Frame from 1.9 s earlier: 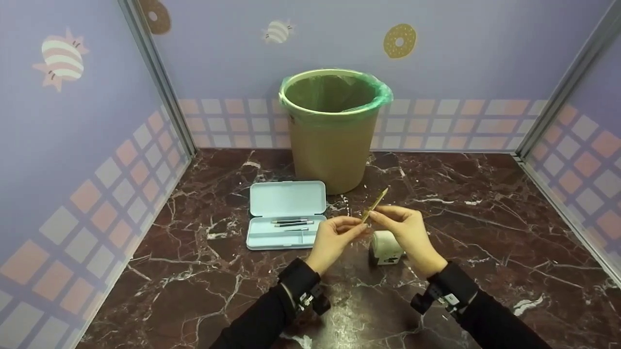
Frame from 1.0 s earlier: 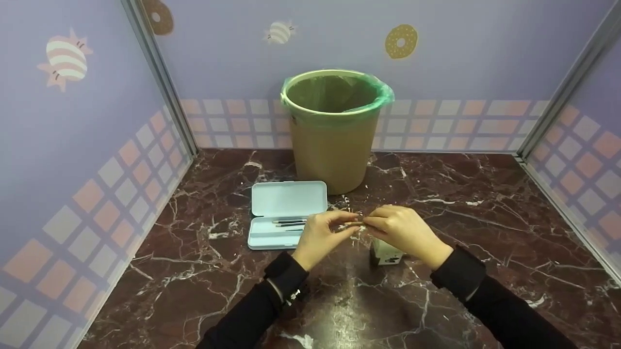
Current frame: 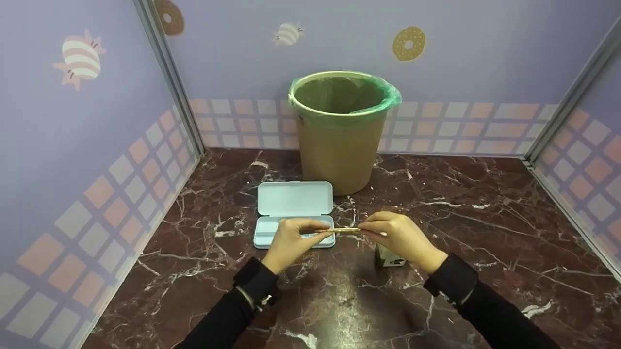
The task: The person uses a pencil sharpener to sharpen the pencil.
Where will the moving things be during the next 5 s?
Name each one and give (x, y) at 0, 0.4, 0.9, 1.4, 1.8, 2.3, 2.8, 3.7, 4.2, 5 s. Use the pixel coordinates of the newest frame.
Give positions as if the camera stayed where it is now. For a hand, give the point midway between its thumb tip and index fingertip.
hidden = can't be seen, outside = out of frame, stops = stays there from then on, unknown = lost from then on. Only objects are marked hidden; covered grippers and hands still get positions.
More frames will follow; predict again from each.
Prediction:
yellow pencil: (343, 230) (326, 229) (309, 222) (298, 222) (296, 226) stops
left hand: (326, 227) (267, 226) (260, 226) (263, 228) (263, 229) (263, 229) (263, 229) (270, 226) (324, 230) (349, 239)
right hand: (358, 227) (341, 226) (329, 217) (312, 217) (311, 222) (314, 222) (315, 223) (327, 222) (362, 229) (388, 239)

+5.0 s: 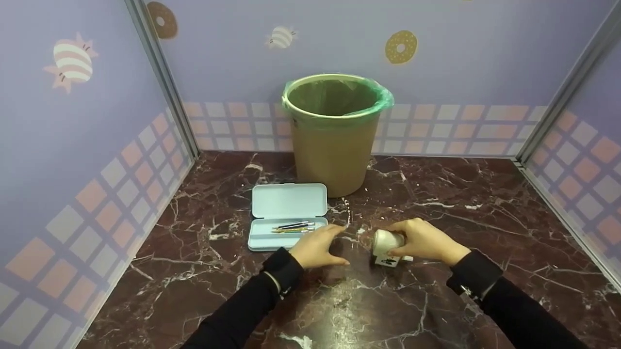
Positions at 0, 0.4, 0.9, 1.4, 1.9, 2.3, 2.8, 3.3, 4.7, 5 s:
white crank pencil sharpener: (388, 248) (381, 241) (374, 237) (370, 236) (369, 243) (369, 237) (372, 230) (372, 228) (362, 252) (359, 252)
left hand: (344, 241) (358, 239) (366, 240) (360, 240) (360, 250) (356, 240) (361, 236) (362, 234) (352, 257) (352, 256)
right hand: (382, 240) (379, 232) (374, 227) (375, 232) (372, 235) (370, 228) (373, 219) (369, 220) (363, 252) (361, 252)

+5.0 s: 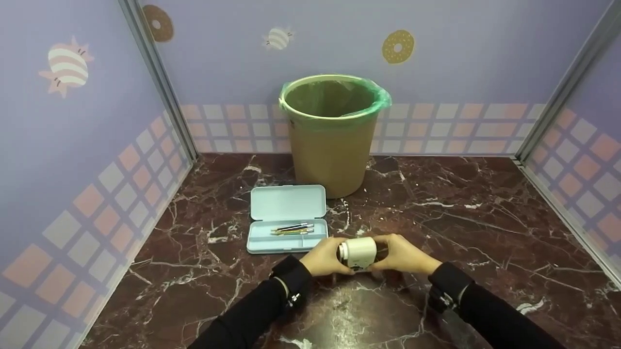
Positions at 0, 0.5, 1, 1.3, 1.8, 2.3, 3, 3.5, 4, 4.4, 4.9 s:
clear plastic shavings drawer: hidden hidden hidden hidden (387, 262) (391, 249) (397, 145) (380, 91) (349, 93) (343, 92) (340, 90)
right hand: (361, 254) (361, 255) (363, 255) (363, 255) (389, 256) (394, 243) (397, 146) (380, 93) (354, 85) (344, 87) (337, 97)

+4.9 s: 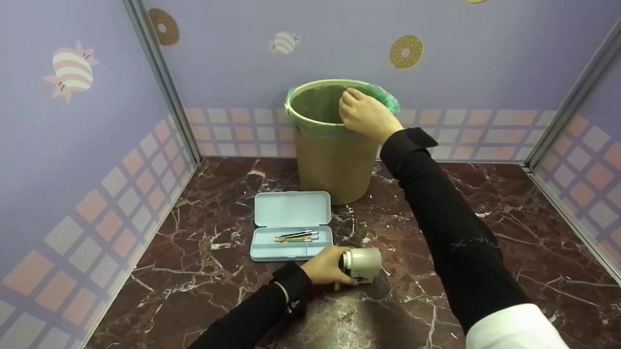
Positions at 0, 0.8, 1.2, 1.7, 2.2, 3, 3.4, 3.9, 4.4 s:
clear plastic shavings drawer: (347, 96) (349, 98) (354, 98) (377, 99) (385, 103) (398, 173) (398, 235) (395, 266) (385, 271)
right hand: (344, 103) (347, 106) (354, 95) (372, 97) (380, 100) (399, 170) (402, 234) (396, 261) (387, 262)

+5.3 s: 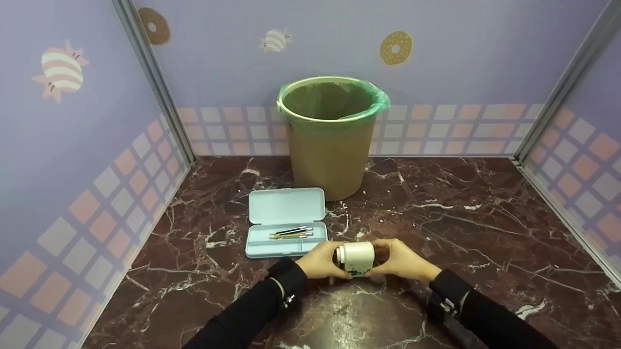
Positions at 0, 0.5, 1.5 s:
white crank pencil sharpener: (356, 258) (357, 259) (439, 218)
left hand: (350, 261) (350, 262) (306, 195)
right hand: (360, 258) (359, 260) (439, 224)

